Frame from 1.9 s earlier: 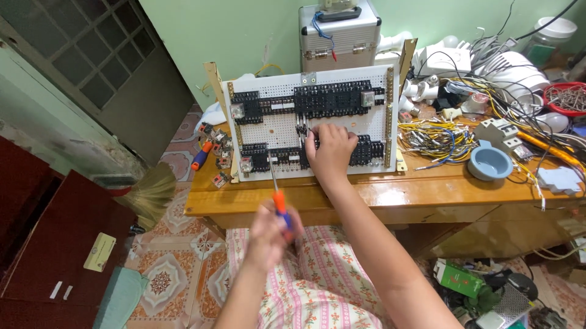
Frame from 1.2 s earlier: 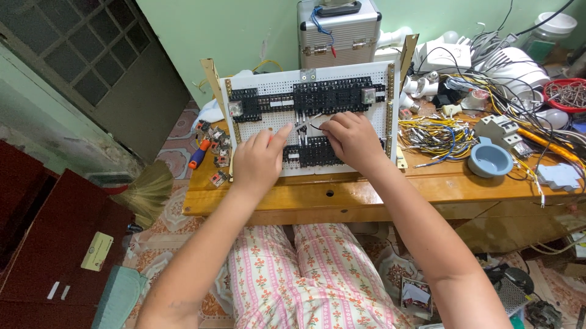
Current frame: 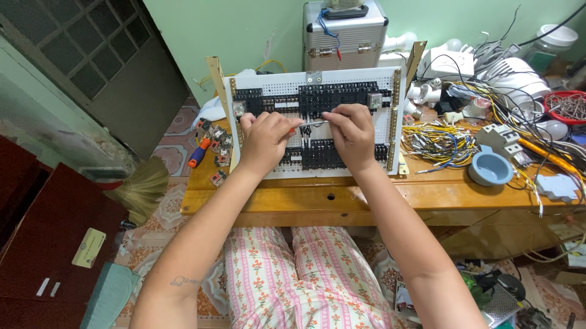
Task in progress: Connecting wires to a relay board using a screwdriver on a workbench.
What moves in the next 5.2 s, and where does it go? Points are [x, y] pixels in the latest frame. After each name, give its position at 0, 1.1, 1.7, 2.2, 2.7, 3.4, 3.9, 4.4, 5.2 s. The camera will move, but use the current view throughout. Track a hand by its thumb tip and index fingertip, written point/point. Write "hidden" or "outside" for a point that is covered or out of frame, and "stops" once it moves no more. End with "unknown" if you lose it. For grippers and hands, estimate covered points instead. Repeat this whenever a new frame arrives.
orange and blue screwdriver: [292, 130] [279, 121] [288, 129] [298, 128] [291, 132] [279, 194] [278, 208] [309, 162] [321, 163]
left hand: [295, 128]/[301, 124] [277, 125]/[293, 123] [289, 125]/[298, 125] [295, 130]/[303, 124] [283, 132]/[292, 126] [281, 208]/[281, 181] [273, 222]/[261, 207] [314, 173]/[308, 161] [333, 180]/[332, 157]
right hand: [333, 113]/[325, 114] [329, 116]/[328, 117] [323, 128]/[319, 125] [320, 137]/[319, 120] [320, 132]/[322, 121] [318, 137]/[318, 124] stops

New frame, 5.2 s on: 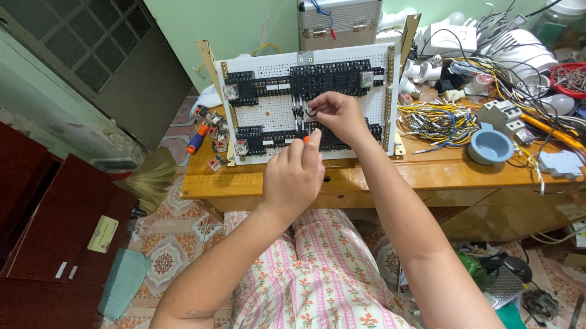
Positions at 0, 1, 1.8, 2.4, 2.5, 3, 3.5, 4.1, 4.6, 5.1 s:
orange and blue screwdriver: [307, 140] hidden [213, 282] [230, 280] [230, 281] [232, 279] [232, 280] [230, 279] [259, 217] [294, 139]
left hand: [319, 157]/[318, 133] [317, 143]/[318, 118] [233, 256]/[233, 253] [250, 255]/[248, 247] [250, 255]/[248, 247] [250, 253]/[249, 246] [252, 254]/[248, 243] [250, 254]/[247, 243] [264, 220]/[266, 192] [301, 153]/[298, 145]
right hand: [313, 115]/[310, 105] [314, 117]/[306, 105] [311, 112]/[310, 106] [315, 112]/[307, 102] [317, 110]/[309, 96] [318, 109]/[305, 95] [318, 110]/[306, 94] [317, 117]/[297, 90] [311, 120]/[317, 115] [312, 121]/[309, 112]

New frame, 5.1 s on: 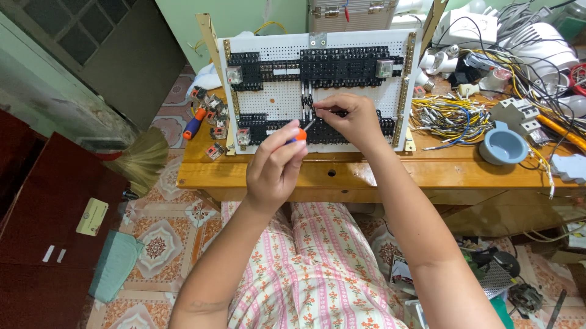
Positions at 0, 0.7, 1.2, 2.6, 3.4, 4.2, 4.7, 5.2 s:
orange and blue screwdriver: [300, 135] hidden hidden [320, 135] [326, 140] [247, 213] [292, 236] [311, 240]
left hand: [307, 151]/[306, 142] [328, 146]/[330, 132] [324, 159]/[344, 142] [321, 149]/[341, 138] [333, 158]/[356, 159] [224, 217]/[223, 205] [269, 233]/[271, 222] [291, 233]/[290, 221]
right hand: [317, 113]/[314, 104] [316, 114]/[316, 100] [315, 111]/[314, 100] [316, 112]/[316, 101] [318, 111]/[317, 99] [315, 111]/[315, 96] [412, 105]/[411, 103] [421, 106]/[431, 104]

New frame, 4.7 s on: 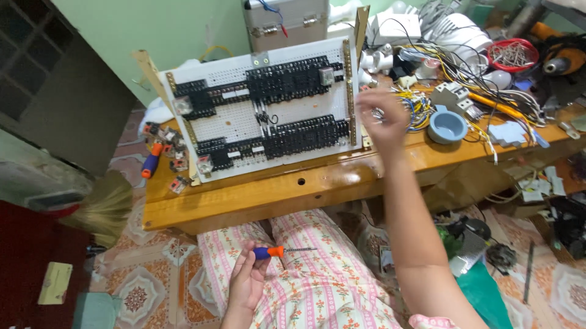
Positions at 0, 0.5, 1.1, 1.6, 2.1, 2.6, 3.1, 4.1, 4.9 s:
orange and blue screwdriver: [276, 251] [295, 251] stops
longer black wire: hidden hidden [372, 96] [380, 84] [395, 66] hidden hidden hidden hidden
left hand: [252, 254]/[252, 243] [274, 249]/[271, 238] [274, 249]/[271, 237] [277, 250]/[273, 237] stops
right hand: [358, 105]/[357, 103] [369, 103]/[378, 100] [372, 82]/[378, 85] [397, 56]/[398, 59] [409, 55]/[407, 56] [385, 96]/[392, 100] [388, 100]/[389, 103] [388, 81]/[394, 71] [384, 106]/[385, 110]

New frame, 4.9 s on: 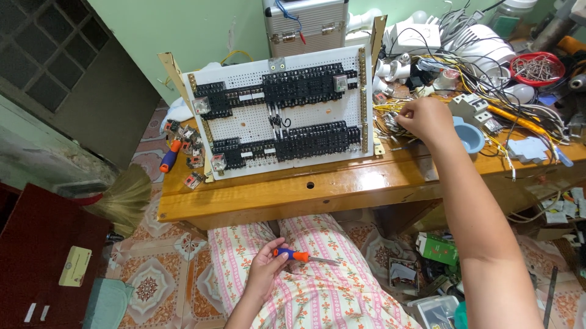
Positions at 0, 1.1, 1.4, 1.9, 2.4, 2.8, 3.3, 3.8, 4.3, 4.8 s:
orange and blue screwdriver: [300, 257] [302, 257] [302, 257] [274, 250] [294, 253] [295, 250] [289, 247] [274, 229] [280, 225] [281, 214]
short yellow wire: hidden [420, 106] [425, 107] [334, 186] [284, 224] [288, 222] [292, 217] [298, 224] [294, 219] [298, 183]
left hand: [286, 256]/[283, 240] [287, 257]/[283, 241] [291, 259]/[288, 241] [254, 239]/[254, 228] [295, 226]/[300, 218] [286, 218]/[283, 197] [286, 216]/[275, 196] [288, 212]/[293, 201] [307, 214]/[305, 203] [303, 206]/[290, 179]
right hand: [400, 117]/[402, 121] [417, 91]/[415, 95] [428, 91]/[423, 93] [342, 178]/[346, 171] [302, 229]/[301, 230] [301, 233]/[307, 236] [304, 231]/[307, 229] [311, 229]/[310, 230] [294, 246]/[297, 224] [297, 173]/[297, 169]

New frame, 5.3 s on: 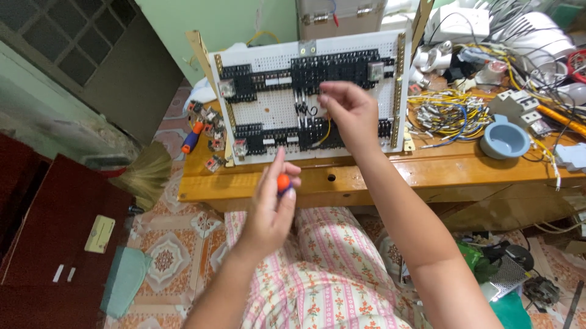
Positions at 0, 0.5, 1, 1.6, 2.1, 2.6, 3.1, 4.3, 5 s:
orange and blue screwdriver: [284, 184] [301, 98] [300, 89] [306, 110] [303, 106] [289, 94] [288, 90] [315, 102] hidden
short yellow wire: [328, 130] [317, 130] [316, 130] [316, 133] [314, 131] [315, 131] [315, 129] [317, 139] [317, 139]
left hand: [291, 190]/[285, 150] [306, 110]/[299, 94] [306, 105]/[303, 91] [309, 130]/[321, 126] [304, 122]/[314, 117] [301, 106]/[308, 99] [303, 99]/[311, 94] [315, 107]/[324, 102] [311, 105]/[317, 48]
right hand: [322, 98]/[322, 82] [308, 99]/[323, 89] [308, 99]/[323, 90] [309, 97]/[320, 91] [307, 97]/[311, 92] [307, 101]/[306, 91] [310, 101]/[316, 92] [312, 104]/[315, 97] [308, 102]/[306, 97]

